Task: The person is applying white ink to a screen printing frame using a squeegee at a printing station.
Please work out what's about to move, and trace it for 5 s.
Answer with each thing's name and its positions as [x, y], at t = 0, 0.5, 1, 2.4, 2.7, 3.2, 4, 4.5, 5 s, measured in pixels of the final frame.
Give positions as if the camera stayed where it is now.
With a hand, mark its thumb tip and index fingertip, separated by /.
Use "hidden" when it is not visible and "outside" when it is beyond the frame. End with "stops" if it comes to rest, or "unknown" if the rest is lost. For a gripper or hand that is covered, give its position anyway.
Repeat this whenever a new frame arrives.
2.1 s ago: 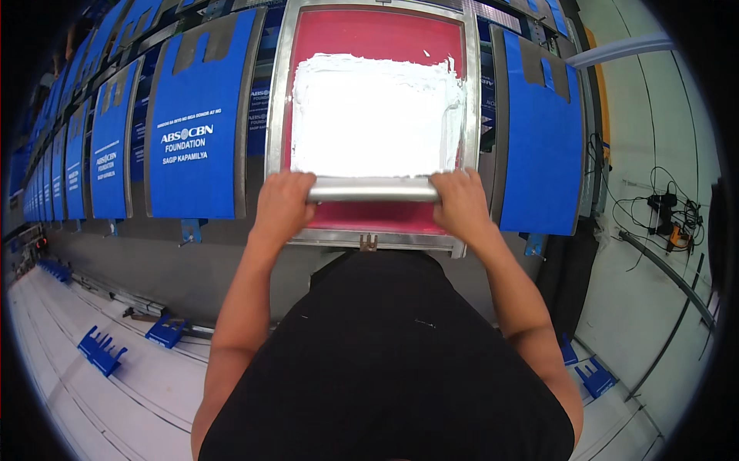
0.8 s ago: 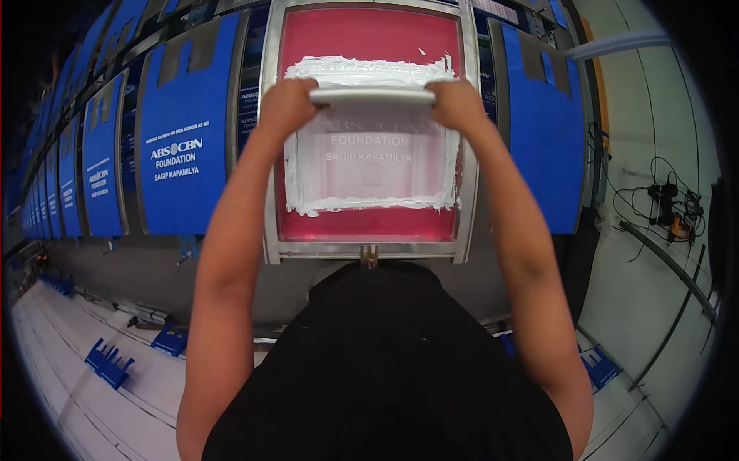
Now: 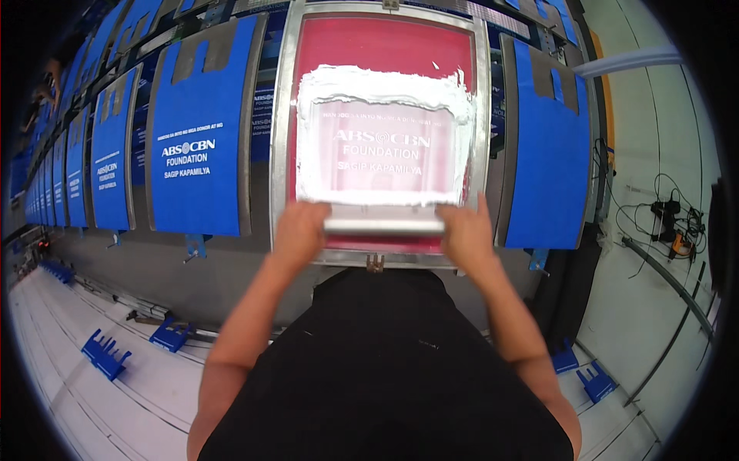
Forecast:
metal squeegee: [383, 221] [384, 184] [385, 105] [373, 68] [373, 154] [381, 197] [532, 202] [564, 209] [448, 185]
red mesh screen printing frame: [383, 135] [383, 135] [383, 135] [378, 137] [381, 138] [378, 141] [505, 163] [558, 181] [432, 154]
left hand: [315, 223]/[325, 212] [320, 189]/[324, 176] [332, 106]/[329, 99] [383, 275]/[381, 287] [386, 274]/[382, 288] [377, 266]/[368, 281] [419, 209]/[402, 188] [500, 217]/[480, 196] [325, 210]/[316, 197]
right hand: [455, 230]/[439, 211] [456, 203]/[442, 182] [448, 128]/[439, 115] [426, 78]/[410, 61] [426, 168]/[413, 147] [447, 209]/[450, 191] [589, 232]/[591, 215] [608, 236]/[609, 222] [512, 204]/[511, 188]

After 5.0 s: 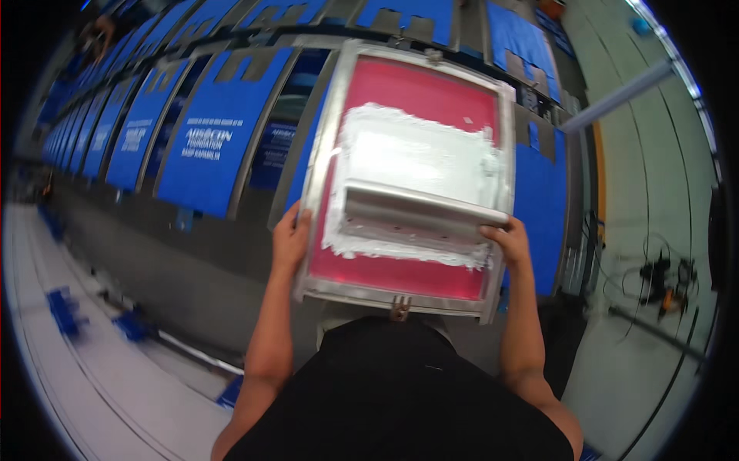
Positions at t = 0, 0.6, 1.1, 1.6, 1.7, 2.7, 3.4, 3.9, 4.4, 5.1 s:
metal squeegee: [423, 211] [379, 185] [374, 188] [357, 222] [363, 206] [357, 235] [364, 196] [354, 239] [374, 103] [379, 104]
red mesh screen printing frame: [410, 179] [370, 167] [370, 171] [371, 159] [371, 159] [371, 159] [371, 159] [371, 159] [371, 159] [371, 166]
left hand: [308, 211]/[303, 201] [275, 179]/[274, 174] [275, 178]/[274, 174] [303, 209]/[308, 197] [311, 190]/[315, 180] [300, 231]/[309, 220] [310, 191]/[319, 182] [300, 224]/[311, 213] [331, 93]/[323, 72] [350, 289]/[344, 305]
right hand: [482, 232]/[483, 219] [435, 204]/[443, 194] [429, 203]/[437, 194] [420, 248]/[412, 230] [429, 229]/[421, 212] [414, 263]/[407, 242] [421, 221]/[414, 203] [414, 256]/[405, 237] [440, 123]/[429, 111] [418, 117]/[407, 103]

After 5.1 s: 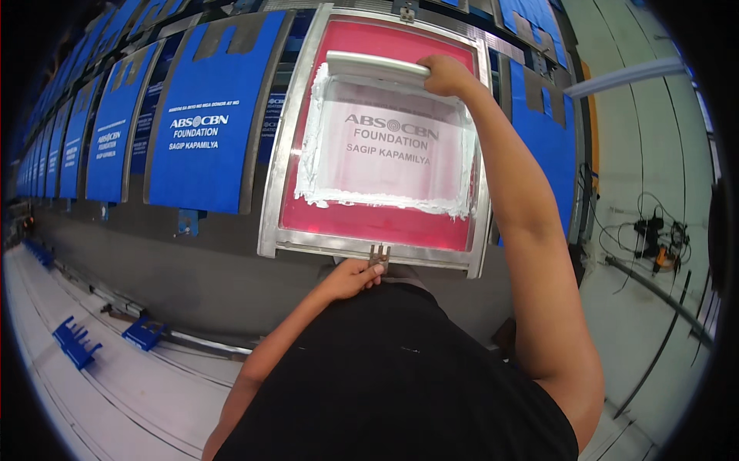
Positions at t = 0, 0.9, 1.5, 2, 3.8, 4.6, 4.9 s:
metal squeegee: [387, 68] [390, 179] [461, 180] [542, 202] [551, 158] [537, 235] [539, 206]
red mesh screen printing frame: [385, 135] [403, 136] [465, 149] [545, 179] [536, 173] stops
left hand: [383, 267]/[377, 283] [327, 225]/[312, 236] [336, 195]/[324, 185] [478, 208]/[466, 198] [523, 150]/[523, 144] [505, 239]/[509, 229] [507, 207]/[514, 200]
right hand: [432, 82]/[418, 66] [442, 197]/[447, 179] [519, 198]/[518, 185] [578, 216]/[576, 205] [577, 173]/[574, 164] [563, 247]/[559, 235] [560, 222]/[561, 208]

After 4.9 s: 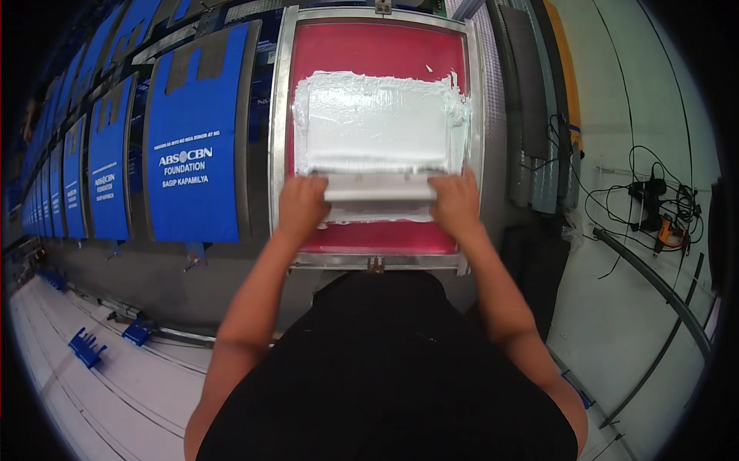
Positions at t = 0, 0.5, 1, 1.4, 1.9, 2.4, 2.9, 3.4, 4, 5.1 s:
metal squeegee: [379, 187] [381, 233] [381, 197] [382, 105] [386, 121] [381, 73] [377, 71] [386, 220] [386, 182] [550, 298]
red mesh screen printing frame: [379, 138] [379, 138] [379, 138] [379, 138] [379, 138] [379, 138] [379, 141] [382, 135] [381, 134] [542, 260]
left hand: [318, 198]/[323, 187] [320, 239]/[329, 228] [315, 202]/[321, 190] [336, 114]/[324, 103] [332, 125]/[329, 117] [361, 252]/[350, 253] [389, 277]/[387, 291] [386, 266]/[380, 280] [277, 222]/[267, 221] [454, 253]/[445, 220]
right hand: [437, 202]/[432, 183] [441, 241]/[432, 223] [449, 211]/[435, 192] [444, 122]/[436, 109] [446, 135]/[441, 124] [452, 82]/[441, 69] [431, 86]/[414, 69] [421, 231]/[412, 213] [451, 192]/[456, 177] [566, 351]/[577, 341]

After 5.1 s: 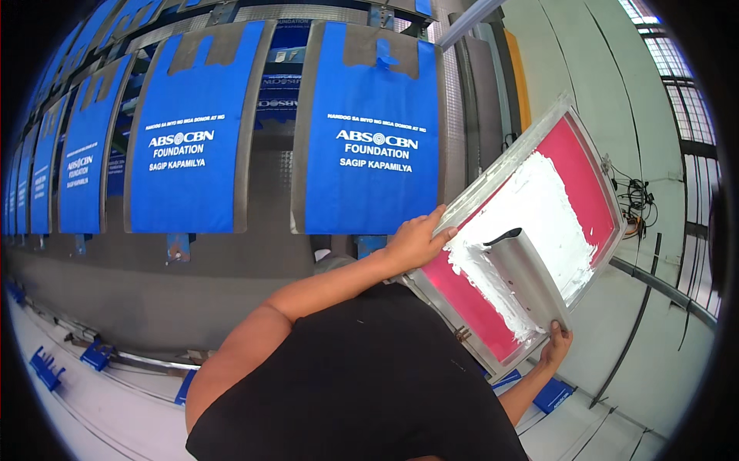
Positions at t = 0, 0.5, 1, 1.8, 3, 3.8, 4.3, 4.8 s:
metal squeegee: [530, 280] [519, 207] [540, 187] [557, 136] [524, 15] outside outside outside
red mesh screen printing frame: [522, 242] [511, 165] [532, 158] [548, 111] [512, 4] outside outside outside
left hand: [455, 232]/[440, 208] [452, 191]/[429, 166] [513, 178]/[490, 155] [524, 103]/[508, 90] outside outside outside outside
right hand: [554, 323]/[562, 314] [551, 244]/[556, 232] [567, 216]/[569, 206] [582, 163]/[582, 158] [548, 33]/[547, 32] outside outside outside

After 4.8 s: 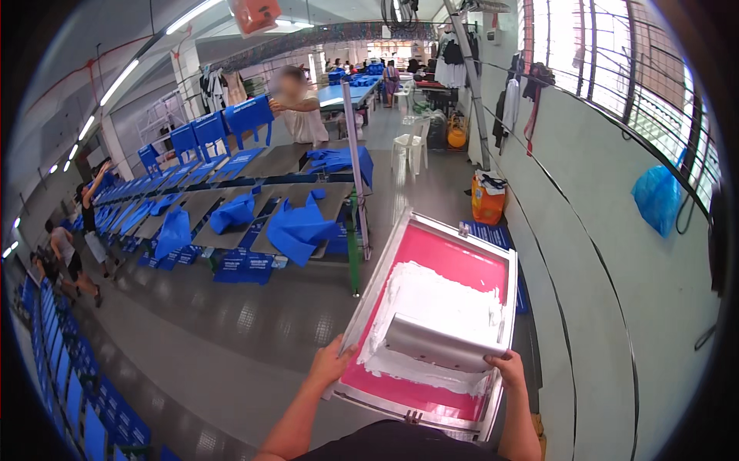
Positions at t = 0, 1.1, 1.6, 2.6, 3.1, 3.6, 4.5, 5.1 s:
metal squeegee: [443, 345] [434, 245] [427, 231] [398, 231] [383, 245] [372, 271] [362, 318] [356, 327]
red mesh screen printing frame: [433, 322] [425, 224] [416, 212] [394, 230] [384, 242] [380, 270] [364, 322] [359, 331]
left hand: [358, 346]/[344, 334] [370, 244]/[360, 245] [363, 231]/[353, 231] [392, 260]/[371, 273] [413, 273]/[396, 297] [438, 289]/[439, 310] [431, 320]/[432, 331] [428, 330]/[431, 343]
right hand: [487, 360]/[489, 352] [468, 249]/[470, 247] [460, 235]/[461, 233] [426, 213]/[419, 210] [401, 218]/[392, 218] [365, 240]/[355, 243] [331, 294]/[322, 303] [325, 304]/[315, 315]

